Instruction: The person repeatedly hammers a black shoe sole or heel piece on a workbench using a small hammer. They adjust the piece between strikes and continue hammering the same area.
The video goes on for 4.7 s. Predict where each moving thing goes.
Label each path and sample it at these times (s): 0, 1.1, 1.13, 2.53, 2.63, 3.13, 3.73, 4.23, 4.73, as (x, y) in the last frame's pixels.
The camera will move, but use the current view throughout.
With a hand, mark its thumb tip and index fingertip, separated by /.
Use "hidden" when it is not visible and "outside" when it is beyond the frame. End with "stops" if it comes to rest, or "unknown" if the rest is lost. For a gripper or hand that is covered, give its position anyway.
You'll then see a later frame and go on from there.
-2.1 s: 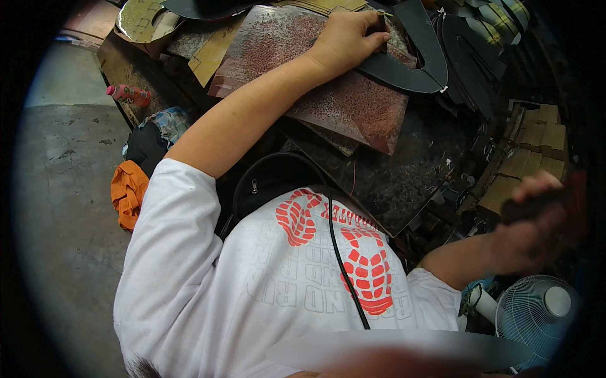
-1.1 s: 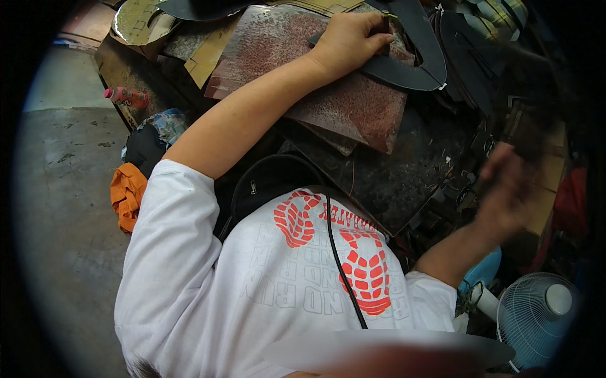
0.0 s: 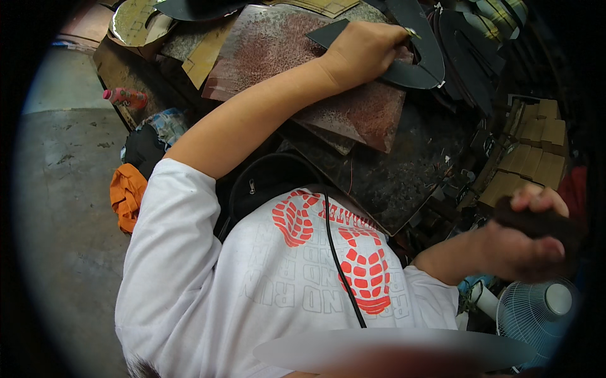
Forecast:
small dark-handled hammer: (549, 227) (459, 97) (457, 101) (425, 109) (425, 109) (446, 99) (420, 87) (422, 86) (440, 69)
black U-shaped leather shoe piece: (428, 75) (422, 77) (419, 76) (423, 68) (423, 68) (398, 60) (387, 60) (385, 61) (397, 61)
thin awl with yellowish end: (407, 34) (414, 48) (411, 43) outside (332, 19) (345, 15) (358, 12) (355, 10) (389, 29)
left hand: (402, 48)/(405, 38) (404, 56)/(412, 47) (402, 53)/(408, 44) (332, 0)/(337, 1) (336, 17)/(340, 17) outside (369, 25)/(366, 21) (366, 24)/(365, 18) (377, 37)/(381, 31)
right hand: (564, 255)/(548, 181) (444, 126)/(455, 105) (440, 129)/(454, 107) (416, 136)/(438, 113) (416, 137)/(438, 114) (434, 134)/(453, 108) (418, 116)/(434, 90) (424, 116)/(437, 94) (439, 106)/(459, 79)

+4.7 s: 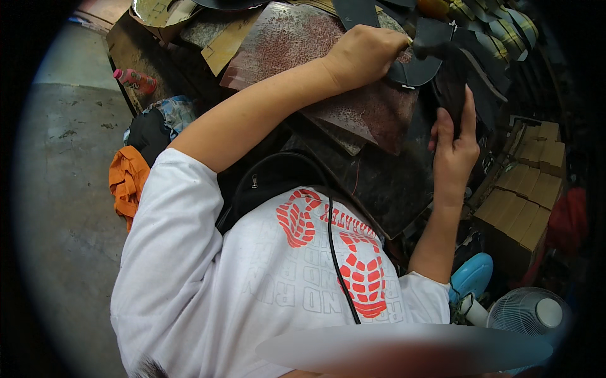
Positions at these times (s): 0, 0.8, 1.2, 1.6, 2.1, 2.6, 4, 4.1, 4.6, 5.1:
small dark-handled hammer: (452, 85) (533, 194) (434, 101) (438, 102) (450, 101) (435, 105) (433, 100) (432, 100) (434, 100) (429, 96)
black U-shaped leather shoe piece: (410, 73) (410, 75) (401, 72) (402, 74) (406, 72) (400, 73) (399, 73) (399, 72) (398, 67) (390, 65)
thin awl with yellowish end: (407, 42) (401, 32) (386, 28) (388, 30) (401, 36) (390, 30) hidden hidden (366, 7) (394, 21)
left hand: (395, 48)/(400, 42) (395, 45)/(399, 35) (392, 39)/(390, 33) (394, 41)/(390, 35) (400, 47)/(398, 39) (396, 42)/(395, 37) (369, 1)/(369, 2) outside (379, 20)/(378, 22) (395, 29)/(394, 31)
right hand: (448, 120)/(468, 96) (536, 181)/(524, 142) (431, 130)/(450, 106) (440, 139)/(460, 114) (438, 130)/(459, 108) (436, 140)/(450, 119) (427, 126)/(444, 105) (427, 128)/(444, 107) (428, 126)/(445, 104) (423, 124)/(440, 100)

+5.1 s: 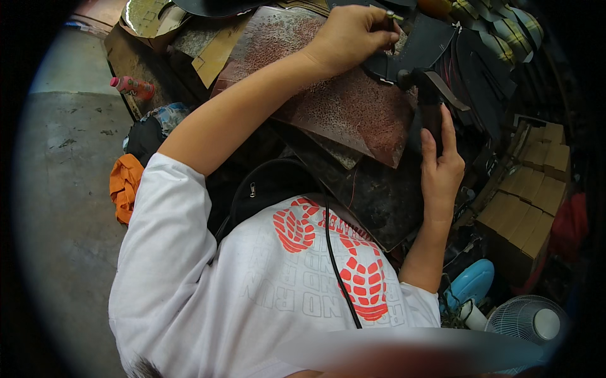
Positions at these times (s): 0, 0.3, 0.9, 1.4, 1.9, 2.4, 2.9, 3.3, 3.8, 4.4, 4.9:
small dark-handled hammer: (429, 102) (429, 101) (553, 221) (554, 213) (554, 250) (432, 94) (432, 100) (454, 104) (432, 98) (430, 96) (541, 161)
black U-shaped leather shoe piece: (388, 68) (387, 69) (392, 68) (392, 68) (397, 69) (395, 68) (391, 68) (403, 66) (373, 55) (372, 62) (396, 73)
thin awl with yellowish end: (391, 23) (378, 21) (396, 26) (386, 24) (402, 30) (403, 32) (349, 19) (375, 10) (384, 9) (366, 20) (408, 42)
left hand: (393, 31)/(392, 33) (386, 33)/(386, 35) (398, 38)/(394, 30) (393, 38)/(388, 34) (401, 45)/(399, 36) (401, 44)/(396, 37) (348, 16)/(351, 13) (389, 22)/(393, 24) (386, 14)/(385, 14) (376, 33)/(376, 28) (393, 50)/(399, 44)
right hand: (422, 131)/(441, 106) (421, 131)/(440, 106) (565, 226)/(565, 180) (574, 230)/(568, 188) unknown

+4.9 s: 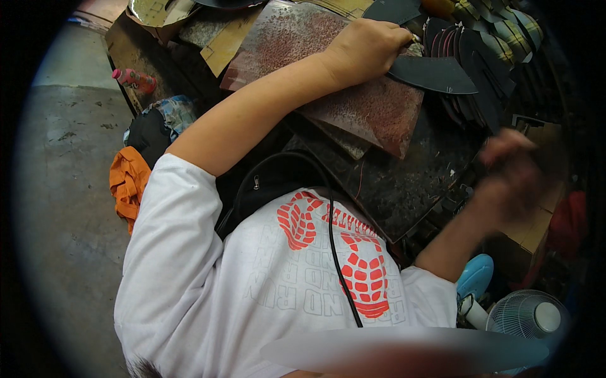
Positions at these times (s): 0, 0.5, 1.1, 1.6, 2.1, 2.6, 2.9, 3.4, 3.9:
small dark-handled hammer: (540, 146) (436, 90) (549, 222) (434, 93) (548, 213) (435, 91) (436, 94) (449, 96) (459, 88)
black U-shaped leather shoe piece: (400, 68) (378, 59) (394, 64) (379, 59) (392, 64) (376, 53) (391, 47) (386, 38) (380, 25)
thin awl with yellowish end: (412, 39) (376, 19) (403, 28) (377, 16) (401, 27) (370, 7) (378, 25) (396, 10) (378, 3)
left hand: (397, 46)/(403, 40) (381, 28)/(381, 29) (400, 41)/(399, 33) (383, 26)/(384, 31) (400, 42)/(397, 34) (385, 18)/(388, 16) (384, 29)/(388, 26) (399, 16)/(395, 16) (382, 7)/(379, 9)
right hand: (527, 166)/(517, 112) (431, 117)/(449, 90) (561, 203)/(550, 157) (431, 124)/(447, 97) (565, 222)/(566, 150) (431, 121)/(449, 95) (430, 124)/(448, 102) (442, 126)/(462, 101) (450, 111)/(461, 93)

